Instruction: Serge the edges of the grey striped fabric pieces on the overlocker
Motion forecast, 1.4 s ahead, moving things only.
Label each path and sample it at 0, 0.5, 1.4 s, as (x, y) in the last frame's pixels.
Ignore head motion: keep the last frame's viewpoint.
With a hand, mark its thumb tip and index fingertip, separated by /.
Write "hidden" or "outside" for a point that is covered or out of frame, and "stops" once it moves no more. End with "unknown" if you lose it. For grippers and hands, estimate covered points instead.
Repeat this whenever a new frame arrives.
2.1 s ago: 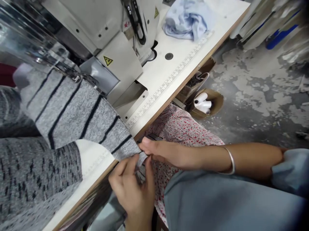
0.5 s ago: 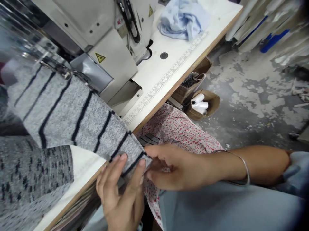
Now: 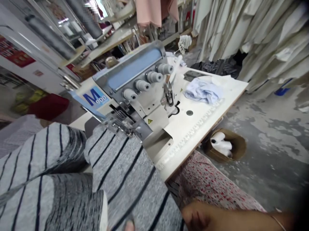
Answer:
grey striped fabric piece: (128, 183) (118, 156) (96, 140)
right hand: outside (151, 179)/(149, 193) (144, 166)/(145, 174)

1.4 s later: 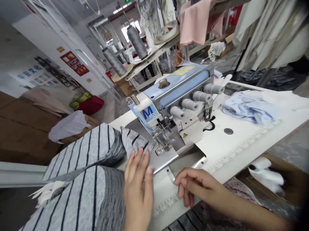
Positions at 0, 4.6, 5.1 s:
right hand: (178, 178)/(175, 185) outside outside

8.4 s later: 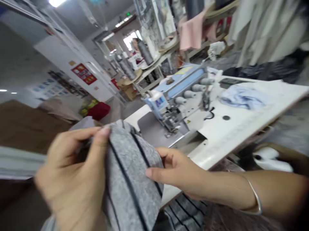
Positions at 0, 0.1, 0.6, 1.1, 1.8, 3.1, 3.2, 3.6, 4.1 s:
grey striped fabric piece: (130, 180) (159, 163) (147, 152) (152, 145) (159, 140) (171, 149) (170, 148) (170, 147) (180, 153)
left hand: (125, 129)/(120, 130) (155, 130)/(152, 132) (170, 148)/(168, 132) (172, 142)/(169, 133) (187, 162)/(178, 136) (209, 211)/(209, 196) (202, 208)/(204, 199) (201, 206)/(207, 208) (211, 226)/(229, 212)
right hand: (143, 181)/(143, 166) (179, 170)/(176, 158) (181, 169)/(174, 171) (179, 170)/(172, 168) (179, 147)/(175, 150) (214, 167)/(194, 189) (213, 165)/(195, 192) (212, 190)/(203, 198) (232, 230)/(230, 223)

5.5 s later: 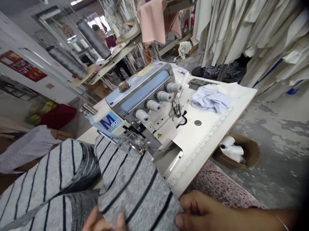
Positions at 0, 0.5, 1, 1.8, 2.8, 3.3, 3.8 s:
grey striped fabric piece: (133, 186) (115, 159) (105, 149) (199, 228) hidden hidden hidden
grey striped fabric piece: hidden hidden hidden hidden (69, 167) (63, 173) (17, 208)
right hand: outside (147, 171)/(147, 183) (155, 184)/(154, 189) outside unknown

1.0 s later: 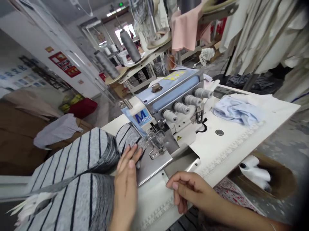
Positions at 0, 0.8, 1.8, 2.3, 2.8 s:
grey striped fabric piece: (128, 140) outside hidden hidden hidden
grey striped fabric piece: hidden hidden (90, 151) (85, 155) (54, 174)
left hand: (134, 162)/(143, 150) (177, 230)/(179, 212) unknown
right hand: (171, 182)/(167, 187) outside unknown

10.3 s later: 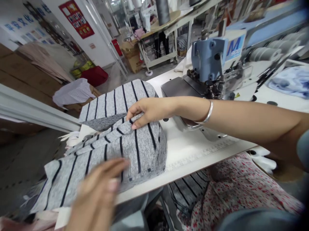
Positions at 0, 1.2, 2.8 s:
grey striped fabric piece: (97, 160) (105, 166) (182, 125)
left hand: (108, 183)/(117, 165) (143, 182)/(143, 174) (202, 99)/(194, 103)
right hand: (134, 129)/(131, 127) (152, 164)/(150, 168) (239, 140)/(229, 133)

